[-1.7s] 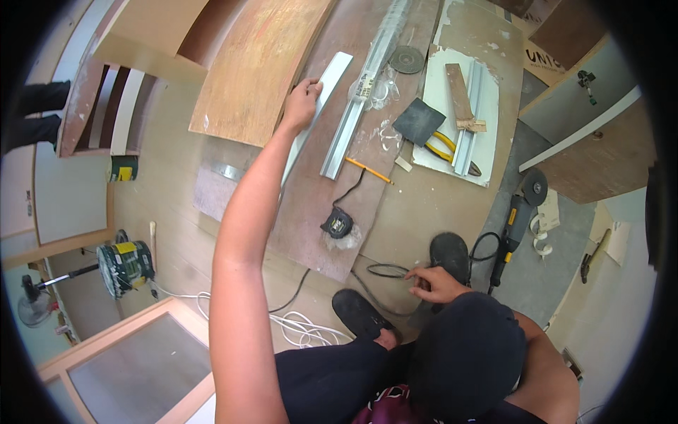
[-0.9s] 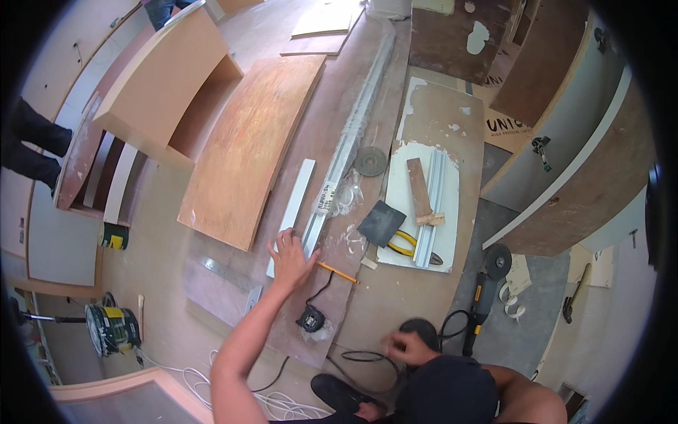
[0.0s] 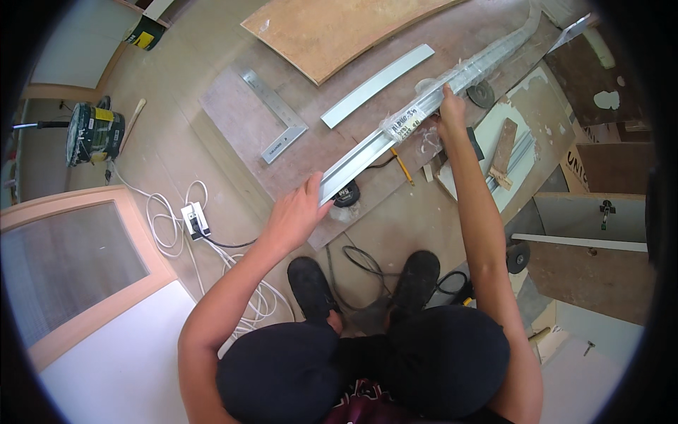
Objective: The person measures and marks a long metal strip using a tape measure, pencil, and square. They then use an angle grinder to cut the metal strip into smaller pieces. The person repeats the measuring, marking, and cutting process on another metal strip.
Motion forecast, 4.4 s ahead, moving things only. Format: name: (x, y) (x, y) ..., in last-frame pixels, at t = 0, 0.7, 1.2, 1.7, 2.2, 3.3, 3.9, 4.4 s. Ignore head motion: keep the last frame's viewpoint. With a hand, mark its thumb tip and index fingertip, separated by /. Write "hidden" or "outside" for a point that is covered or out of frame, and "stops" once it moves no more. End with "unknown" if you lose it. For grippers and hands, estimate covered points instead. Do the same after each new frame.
long metal strip with plastic wrap: (416, 112) (403, 104) (373, 102) (376, 102) (381, 98) (387, 98) stops
black tape measure: (345, 194) (345, 194) (345, 194) (345, 194) (345, 194) (312, 229) (372, 117) (378, 88)
left hand: (328, 202)/(316, 173) (277, 244)/(271, 220) (260, 193)/(268, 175) (252, 222)/(253, 220) (260, 224)/(253, 217) (283, 229)/(282, 223) (246, 212)/(252, 219) (256, 199)/(259, 207)
right hand: (443, 80)/(432, 86) (450, 50)/(446, 57) (371, 104)/(360, 86) (362, 116)/(344, 105) (348, 133)/(331, 110) (297, 243)/(286, 218) (356, 136)/(341, 122) (374, 98)/(358, 88)

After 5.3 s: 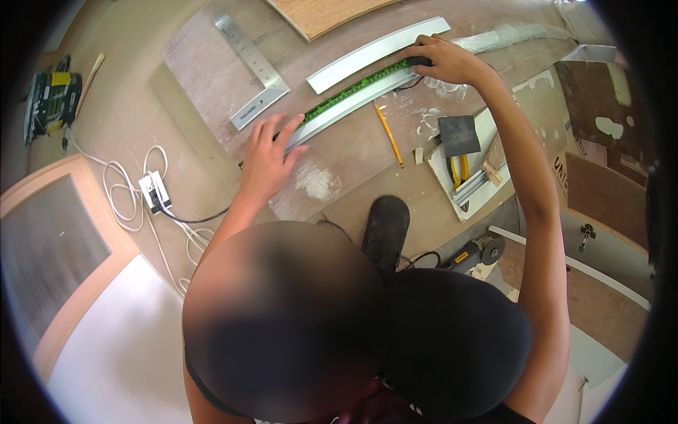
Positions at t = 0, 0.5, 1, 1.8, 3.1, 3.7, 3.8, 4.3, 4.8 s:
black tape measure: (420, 63) (438, 48) (441, 52) (449, 64) stops
yellow pencil: (389, 135) (389, 135) (389, 135) (389, 135) (417, 98) (414, 105) stops
left hand: (300, 146)/(298, 115) (295, 145)/(298, 111) (359, 84)/(365, 71) (371, 72)/(365, 74) stops
right hand: (417, 69)/(400, 54) (442, 52)/(427, 38) (439, 50)/(429, 37) (415, 81)/(418, 67) (397, 74)/(392, 73) (383, 79)/(387, 78) stops

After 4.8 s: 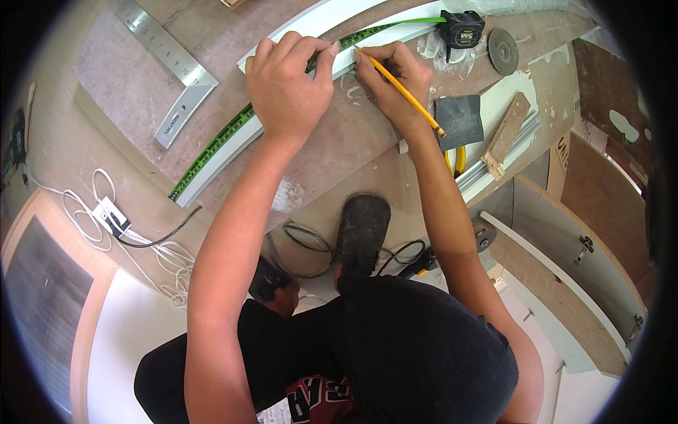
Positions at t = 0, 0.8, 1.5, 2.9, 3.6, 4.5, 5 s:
short silver metal strip: (321, 16) (321, 16) (321, 16) (321, 16) (321, 16) (412, 25) (285, 125)
long metal strip with plastic wrap: (369, 40) (369, 40) (369, 40) (369, 40) (354, 85) (266, 162) (266, 151)
black tape measure: (462, 30) (462, 30) (462, 30) (498, 76) stops
yellow pencil: (400, 89) (399, 89) (480, 90) (517, 229) (383, 120) (308, 101) (269, 219)
steel try square: (178, 58) (178, 58) (178, 58) (150, 67) (109, 145) (195, 146) (198, 145)
left hand: (333, 48)/(325, 50) (333, 48)/(325, 49) (347, 59)/(337, 61) (150, 164)/(127, 132) (126, 278)/(105, 249) (217, 253)/(200, 239) (221, 240)/(194, 221)
right hand: (354, 59)/(366, 56) (352, 57)/(364, 56) (461, 48)/(481, 28) (522, 188)/(544, 160) (367, 133)/(345, 87) (270, 103)/(255, 53) (251, 221)/(228, 205)

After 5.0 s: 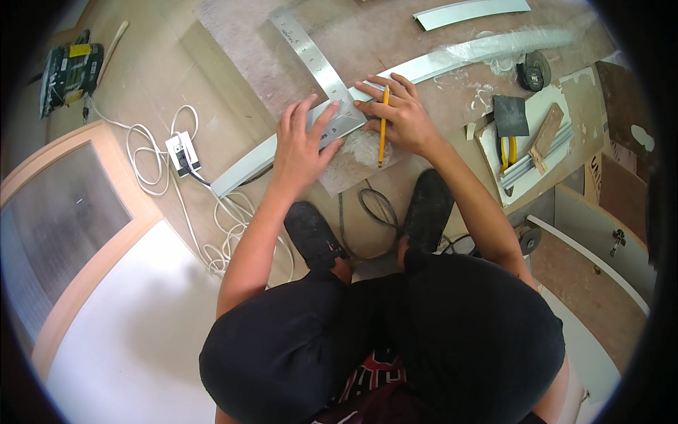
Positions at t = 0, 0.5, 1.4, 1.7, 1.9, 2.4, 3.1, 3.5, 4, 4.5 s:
yellow pencil: (383, 125) (380, 125) (379, 127) (380, 125) (384, 127) (386, 111) (382, 113) (388, 123) (381, 109) (382, 114)
right hand: (367, 127)/(357, 105) (364, 126)/(357, 109) (361, 128)/(353, 110) (363, 128)/(354, 109) (359, 129)/(354, 99) (357, 106)/(359, 99) (354, 107)/(356, 101) (357, 116)/(360, 110) (353, 102)/(354, 100) (353, 109)/(357, 105)

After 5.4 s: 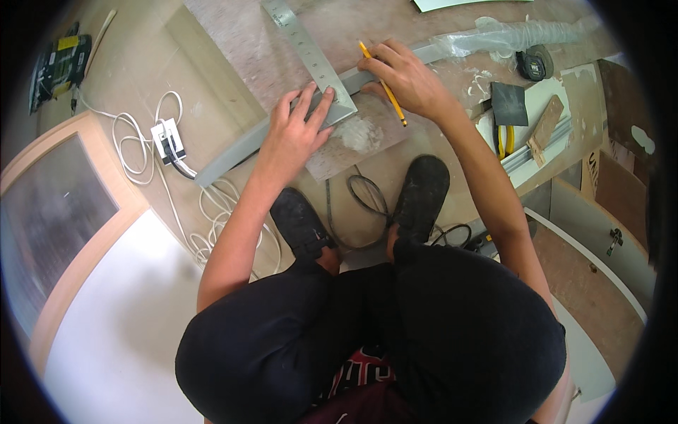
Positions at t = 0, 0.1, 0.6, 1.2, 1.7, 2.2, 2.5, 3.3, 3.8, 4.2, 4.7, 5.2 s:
long metal strip with plastic wrap: (379, 68) (377, 70) (375, 71) (385, 65) (386, 63) (387, 64) (390, 63) (390, 64) (389, 64) (386, 62) (387, 60) (372, 55)
yellow pencil: (383, 84) (383, 87) (385, 86) (398, 82) (391, 90) (405, 88) (406, 107) (400, 108) (409, 119) (397, 101) (424, 98) (402, 61)
steel try square: (319, 66) (316, 64) (314, 66) (328, 58) (332, 58) (333, 59) (333, 60) (334, 61) (335, 62) (331, 63) (336, 56) (281, 26)
left hand: (324, 130)/(331, 90) (323, 130)/(329, 90) (324, 129)/(332, 91) (336, 123)/(351, 83) stops
right hand: (369, 89)/(362, 66) (367, 89)/(362, 70) (370, 91)/(367, 72) (381, 83)/(377, 67) (374, 87)/(363, 70) (377, 80)/(370, 53) (377, 93)/(378, 86) (369, 96)/(374, 90) (381, 111)/(383, 105) (368, 90)/(372, 85) (401, 93)/(401, 74) (388, 60)/(370, 39)

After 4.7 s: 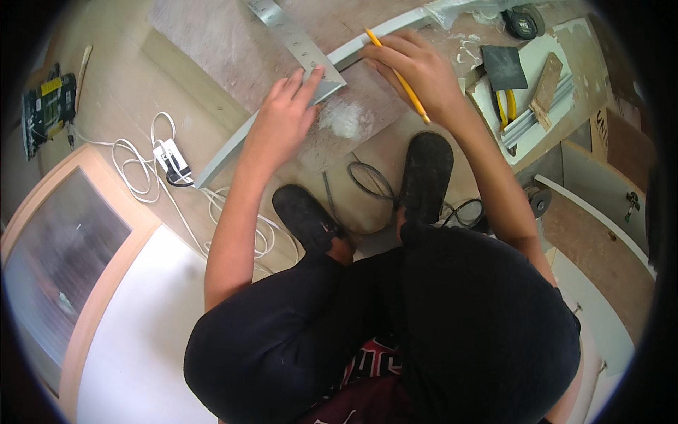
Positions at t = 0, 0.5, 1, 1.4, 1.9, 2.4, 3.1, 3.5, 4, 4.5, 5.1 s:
short silver metal strip: hidden outside outside outside outside outside outside outside outside (379, 11) (368, 16)
long metal strip with plastic wrap: (366, 40) (353, 38) (388, 21) (379, 36) (402, 21) (398, 35) (428, 19) stops
yellow pencil: (398, 74) (381, 40) (422, 20) (435, 23) outside outside outside stops
steel try square: (305, 48) (246, 29) (241, 20) (237, 1) outside stops
left hand: (315, 108)/(322, 68) (253, 74)/(253, 48) (274, 89)/(263, 60) (229, 54)/(220, 36) (315, 88)/(300, 60) (303, 120)/(286, 89) (345, 57)/(346, 44) outside (516, 19)/outside (473, 181)/(457, 95) (504, 340)/(550, 282)
right hand: (374, 74)/(369, 53) (356, 41)/(331, 24) (409, 8)/outside (424, 11)/outside outside outside (579, 168)/(581, 160) (519, 115)/(520, 93) unknown

